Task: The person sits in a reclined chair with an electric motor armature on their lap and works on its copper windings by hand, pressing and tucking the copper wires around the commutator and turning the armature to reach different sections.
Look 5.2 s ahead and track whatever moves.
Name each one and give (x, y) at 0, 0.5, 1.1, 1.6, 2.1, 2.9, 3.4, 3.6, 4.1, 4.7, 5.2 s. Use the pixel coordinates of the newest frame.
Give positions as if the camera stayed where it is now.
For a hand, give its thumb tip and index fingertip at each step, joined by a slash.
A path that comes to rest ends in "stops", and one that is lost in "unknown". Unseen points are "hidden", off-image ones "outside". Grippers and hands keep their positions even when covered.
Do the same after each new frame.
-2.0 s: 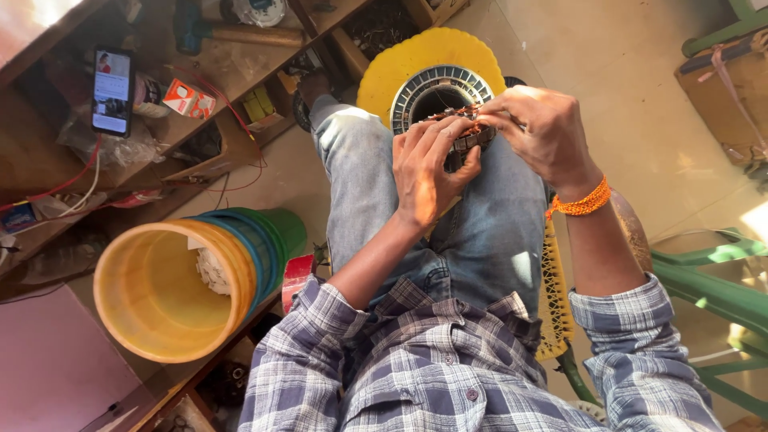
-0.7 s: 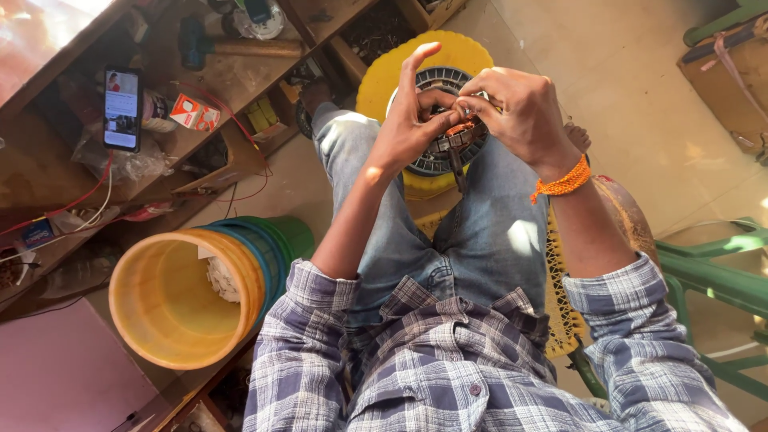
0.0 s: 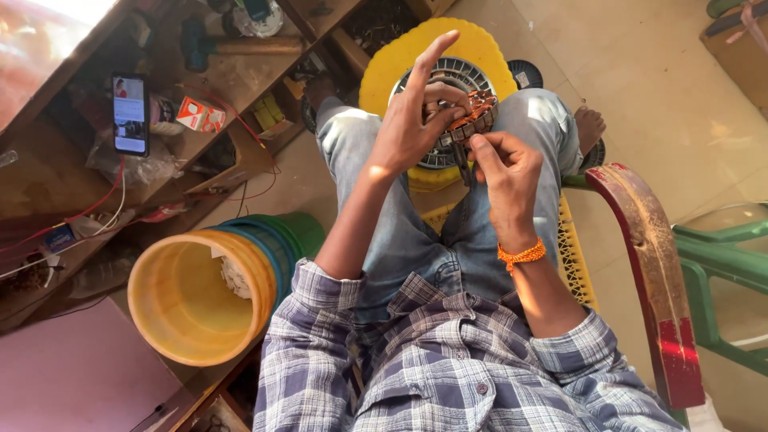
motor armature with copper windings: (461, 122) (461, 124) (462, 125) (457, 125) (447, 125) (429, 137) (422, 137) (421, 138) (454, 126) (464, 119) (462, 121)
left hand: (460, 116)/(445, 31) (457, 112)/(447, 29) (458, 115)/(456, 42) (453, 104)/(431, 38) (430, 92)/(415, 58) (404, 106)/(378, 73) (402, 98)/(368, 73) (386, 101)/(351, 76) (397, 81)/(355, 47) (487, 100)/(419, 35) (453, 116)/(435, 32)
right hand: (476, 139)/(470, 145) (478, 140)/(473, 152) (478, 139)/(471, 153) (480, 140)/(476, 151) (535, 139)/(527, 153) (532, 160)/(527, 174) (537, 164)/(533, 177) (528, 164)/(524, 174) (488, 102)/(495, 94) (456, 37)/(454, 40) (513, 126)/(497, 129)

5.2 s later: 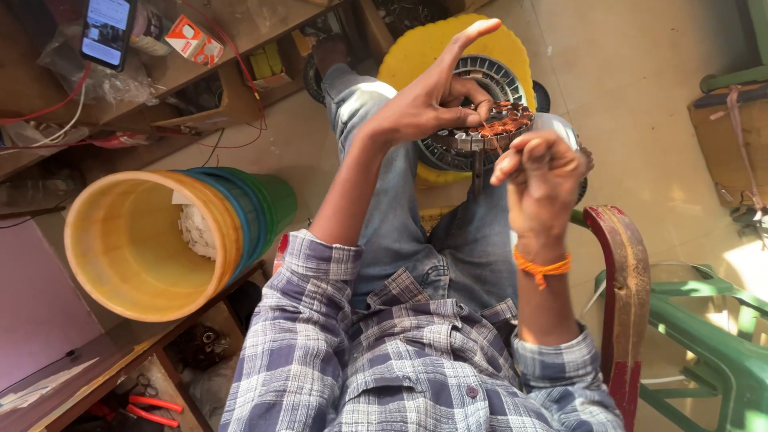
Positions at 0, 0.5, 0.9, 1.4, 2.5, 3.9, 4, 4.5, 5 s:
left hand: (477, 121)/(483, 27) (476, 125)/(512, 49) (491, 153)/(496, 109) (494, 150)/(492, 118) (508, 104)/(461, 14) (498, 157)/(505, 110) (495, 152)/(498, 115) (495, 151)/(493, 118) (502, 154)/(494, 117)
right hand: (539, 149)/(520, 147) (537, 170)/(519, 170) (615, 162)/(594, 160) (665, 99)/(646, 99) (508, 38)/(503, 41) (601, 143)/(578, 150) (611, 133)/(586, 141) (568, 80)/(541, 97) (525, 54)/(511, 76)

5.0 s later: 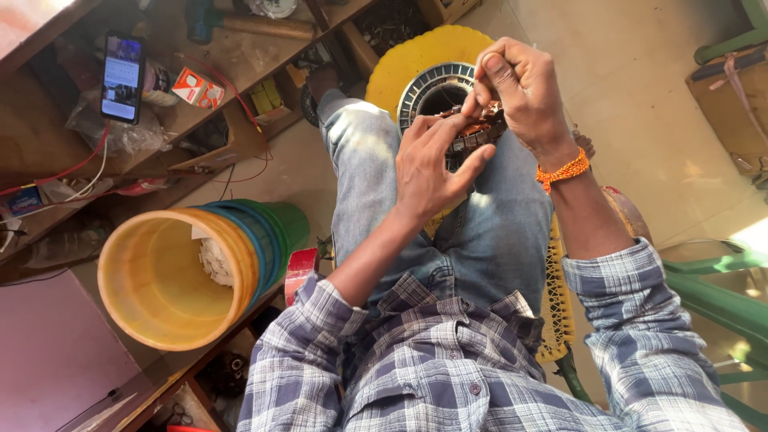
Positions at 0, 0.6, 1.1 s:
left hand: (486, 150)/(472, 116) (463, 119)/(447, 41) (453, 128)/(444, 60)
right hand: (489, 54)/(482, 76) (534, 64)/(514, 89) (497, 152)/(479, 164)

